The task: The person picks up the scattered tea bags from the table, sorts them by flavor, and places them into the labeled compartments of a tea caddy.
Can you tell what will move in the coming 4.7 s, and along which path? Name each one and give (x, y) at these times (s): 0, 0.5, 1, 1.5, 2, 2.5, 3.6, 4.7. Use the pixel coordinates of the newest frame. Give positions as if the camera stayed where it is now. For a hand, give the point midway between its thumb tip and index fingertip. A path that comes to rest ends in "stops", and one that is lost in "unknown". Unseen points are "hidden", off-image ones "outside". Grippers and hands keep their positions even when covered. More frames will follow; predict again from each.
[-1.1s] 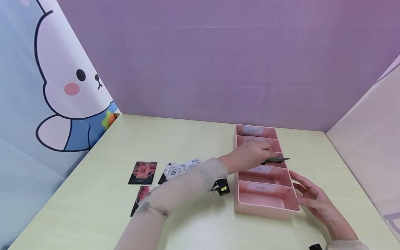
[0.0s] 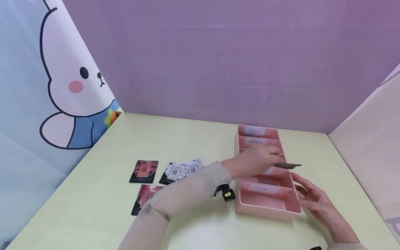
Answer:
green and black tea bag: (287, 165) (283, 166) (281, 168) (278, 166) (271, 157) (272, 162) (259, 163) (259, 163)
left hand: (280, 163) (275, 164) (273, 166) (272, 171) (270, 167) (268, 168) (243, 153) (213, 171)

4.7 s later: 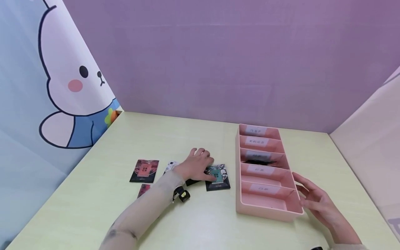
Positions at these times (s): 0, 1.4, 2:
left hand: (214, 171) (212, 161) unknown

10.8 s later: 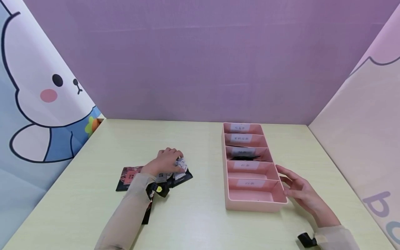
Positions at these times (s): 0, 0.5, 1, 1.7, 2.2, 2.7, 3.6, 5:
white and black tea bag: (180, 171) (182, 168) (183, 162) (185, 161) (191, 159) (200, 157) (235, 170) (252, 200)
left hand: (183, 164) (185, 161) (183, 150) (184, 148) (186, 146) (193, 145) (227, 157) (247, 200)

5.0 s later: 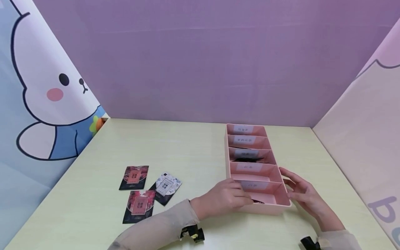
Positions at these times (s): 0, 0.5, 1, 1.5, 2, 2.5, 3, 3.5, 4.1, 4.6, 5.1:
left hand: (249, 202) (247, 206) (244, 207) (227, 193) (200, 176) (176, 172) (170, 177) (168, 178) (167, 178) (168, 174) (165, 167)

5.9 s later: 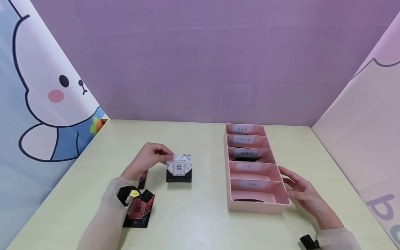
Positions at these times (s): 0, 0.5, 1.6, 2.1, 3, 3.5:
white and black tea bag: (179, 168) (199, 162) (251, 175) (271, 196) (274, 199) (273, 199)
left hand: (172, 157) (189, 151) (243, 167) (263, 192) (263, 207) (261, 207)

